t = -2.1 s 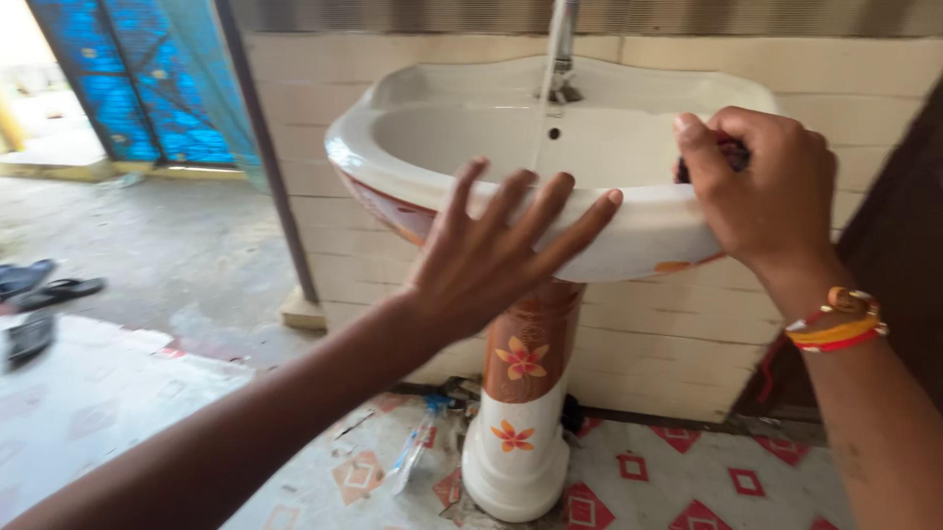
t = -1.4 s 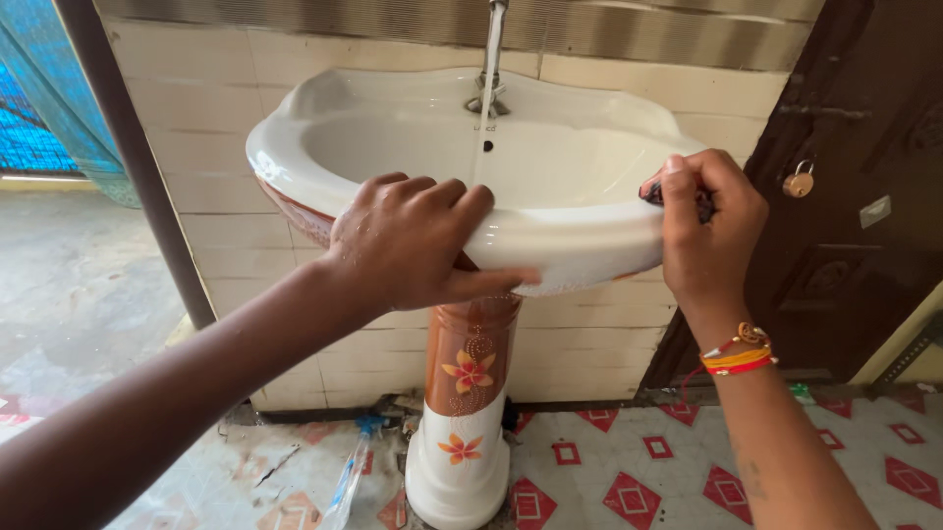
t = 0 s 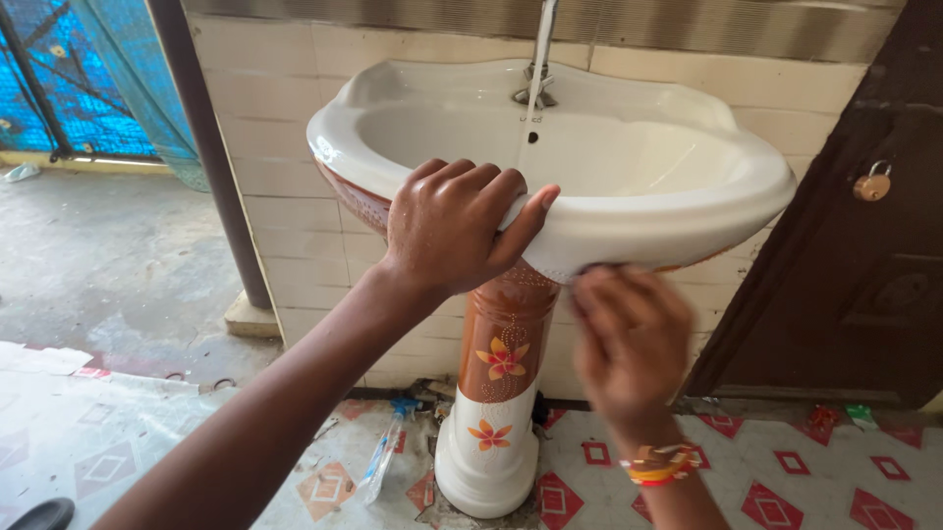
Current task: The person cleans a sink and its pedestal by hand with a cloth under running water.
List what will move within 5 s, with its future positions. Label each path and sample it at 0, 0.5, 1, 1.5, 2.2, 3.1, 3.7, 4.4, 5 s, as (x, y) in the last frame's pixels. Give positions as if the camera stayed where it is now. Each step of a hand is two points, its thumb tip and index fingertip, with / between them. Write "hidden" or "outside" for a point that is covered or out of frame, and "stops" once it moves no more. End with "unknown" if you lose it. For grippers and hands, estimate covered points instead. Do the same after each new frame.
dark red patterned cloth: (597, 275) (606, 263) (593, 233) (510, 200) (776, 143) (694, 187) (602, 199) (707, 163) (776, 139)
left hand: (546, 188)/(502, 206) (536, 196)/(500, 207) (513, 184)/(498, 206) (492, 182)/(495, 195) (496, 176)/(488, 206) (491, 177)/(475, 173) (495, 232)/(479, 162) (636, 183)/(575, 195) (781, 240)/(707, 187)
right hand: (586, 297)/(589, 276) (605, 284)/(616, 259) (611, 229)/(605, 213) (522, 211)/(541, 191) (764, 113)/(759, 107) (654, 171)/(655, 178) (560, 186)/(596, 194) (689, 181)/(689, 164) (786, 117)/(763, 150)

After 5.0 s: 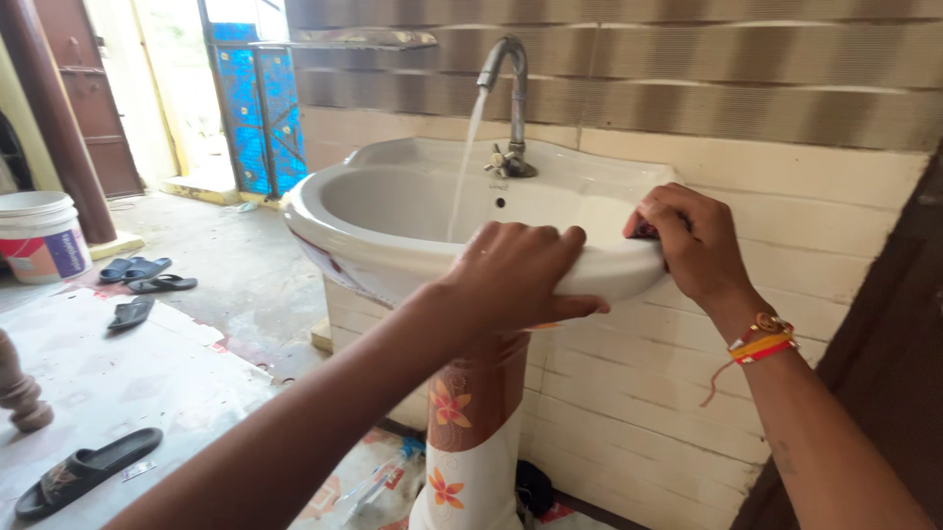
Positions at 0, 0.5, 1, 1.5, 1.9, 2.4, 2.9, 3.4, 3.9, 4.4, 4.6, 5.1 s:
dark red patterned cloth: (647, 227) (659, 231) (649, 230) (650, 235) (633, 231) (508, 254) (619, 242) (604, 257) (585, 275) (463, 293) (489, 280) (553, 249)
left hand: (602, 316)/(550, 257) (474, 311)/(425, 255) (422, 243)/(415, 260) (414, 291)/(426, 265) (418, 293)/(425, 267) (419, 292)/(428, 270) (413, 290)/(421, 263) (391, 254)/(392, 223) (379, 232)/(375, 247) (369, 220)/(380, 244) (362, 216)/(381, 240) (361, 217)/(382, 243)
right hand: (652, 207)/(638, 236) (646, 204)/(639, 235) (635, 202)/(633, 237) (639, 208)/(635, 243) (612, 209)/(614, 242) (492, 245)/(511, 250) (588, 229)/(593, 256) (443, 240)/(466, 244) (564, 282)/(577, 259) (360, 288)/(365, 279) (420, 309)/(429, 302) (525, 234)/(552, 246)

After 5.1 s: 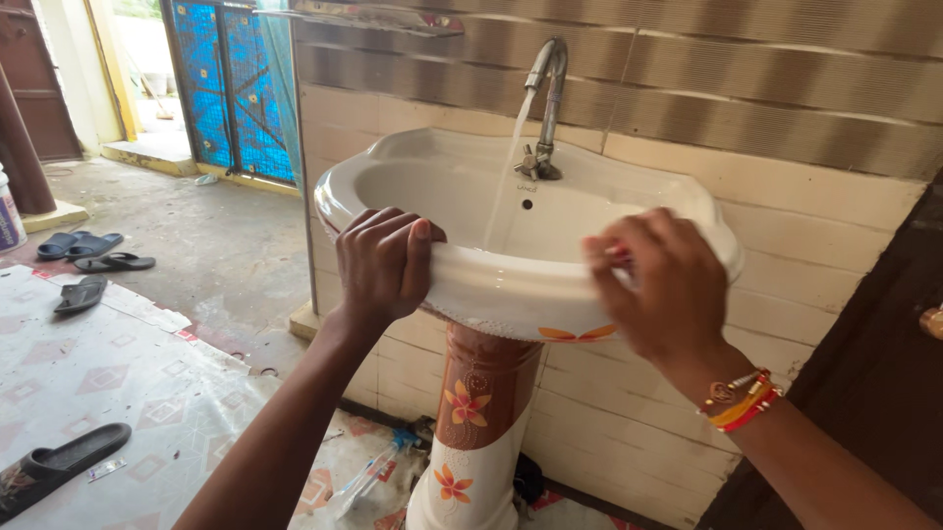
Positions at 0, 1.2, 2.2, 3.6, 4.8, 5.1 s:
dark red patterned cloth: (620, 259) (602, 236) (630, 224) (489, 191) (510, 159) (528, 146)
left hand: (421, 220)/(432, 246) (509, 168)/(500, 183) (660, 114)/(665, 191) (529, 134)/(515, 168) (523, 86)/(515, 114) (521, 101)/(535, 144)
right hand: (596, 243)/(614, 254) (577, 226)/(596, 252) (648, 142)/(628, 171) (643, 147)/(615, 196) (536, 181)/(529, 183) (546, 142)/(537, 142)

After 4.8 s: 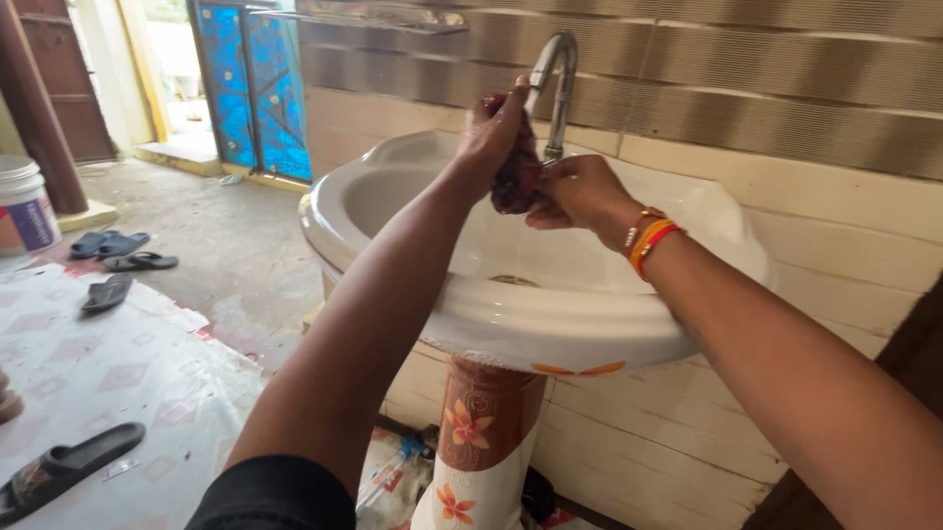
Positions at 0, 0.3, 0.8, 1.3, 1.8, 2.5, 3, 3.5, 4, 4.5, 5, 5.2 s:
dark red patterned cloth: (514, 165) (533, 151) (511, 177) (503, 163) (509, 185) (504, 192) (511, 193) (500, 193) (522, 181) (539, 151) (562, 163) (537, 195)
left hand: (528, 86)/(521, 116) (526, 102)/(543, 148) (535, 141)/(523, 165) (520, 141)/(507, 157) (500, 139)/(514, 170) (513, 146)/(510, 163) (529, 178)/(526, 185) (509, 167)/(516, 181) (531, 151)/(516, 182) (513, 110)/(525, 181) (530, 149)/(523, 156) (534, 146)/(536, 144)
right hand: (541, 190)/(535, 192) (552, 147)/(542, 147) (545, 174)/(549, 180) (553, 174)/(560, 182) (515, 220)/(521, 174) (522, 202)/(516, 166) (537, 188)/(537, 178) (526, 200)/(528, 174) (509, 201)/(519, 165) (533, 170)/(547, 137) (551, 179)/(574, 152) (536, 204)/(542, 176)

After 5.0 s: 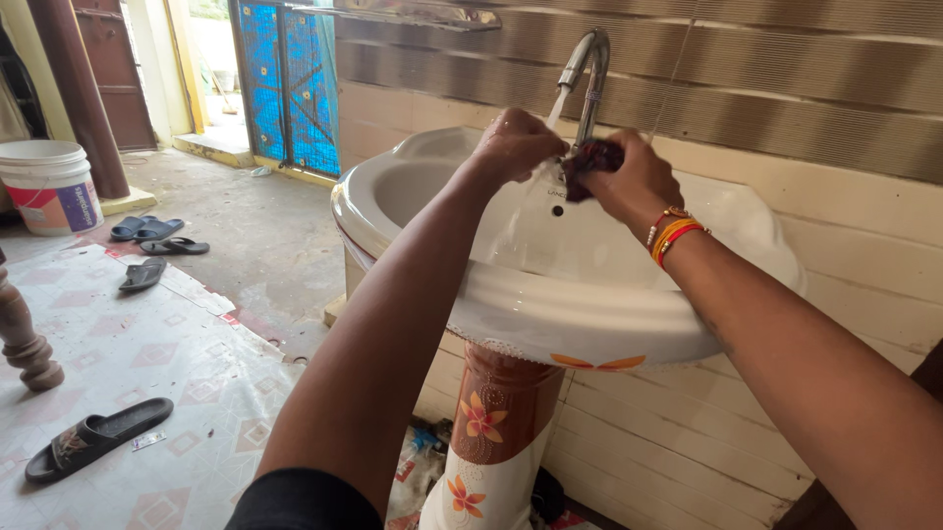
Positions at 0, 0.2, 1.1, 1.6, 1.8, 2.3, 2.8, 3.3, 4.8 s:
dark red patterned cloth: (592, 162) (565, 193) (595, 167) (555, 192) (557, 172) (580, 150) (594, 157) (603, 183) (708, 264)
left hand: (560, 147)/(552, 154) (565, 145)/(567, 143) (565, 157)/(568, 160) (571, 145)/(567, 139) (563, 132)/(558, 150) (566, 105)/(566, 133) (534, 170)/(501, 194) (540, 214)/(513, 263) (520, 206)/(484, 256)
right hand: (581, 178)/(605, 152) (564, 202)/(571, 174) (594, 163)/(614, 149) (570, 172)/(570, 167) (573, 153)/(581, 145) (555, 175)/(573, 116) (576, 171)/(581, 176) (590, 208)/(596, 192) (701, 247)/(701, 270)

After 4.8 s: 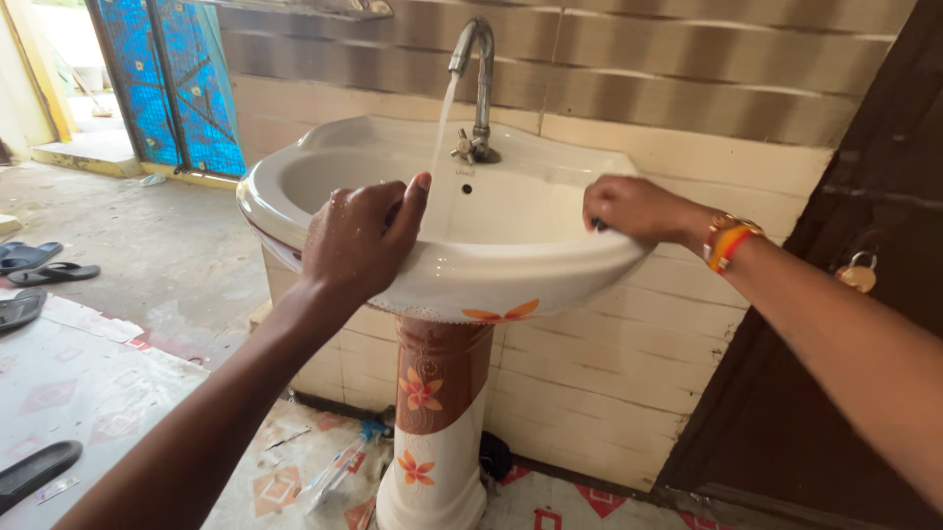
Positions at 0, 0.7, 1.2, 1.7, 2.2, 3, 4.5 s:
dark red patterned cloth: (600, 222) (593, 173) (550, 202) (568, 233) (627, 222) (474, 353) (492, 387)
left hand: (424, 178)/(399, 228) (440, 190)/(409, 232) (434, 190)/(410, 226) (441, 198)/(413, 236) (439, 200)/(411, 234) (490, 291)/(488, 270) (449, 386)/(400, 359)
right hand: (592, 208)/(595, 228) (592, 181)/(587, 170) (556, 199)/(539, 193) (580, 245)/(564, 251) (609, 234)/(595, 238) (461, 358)/(474, 345) (500, 374)/(493, 372)

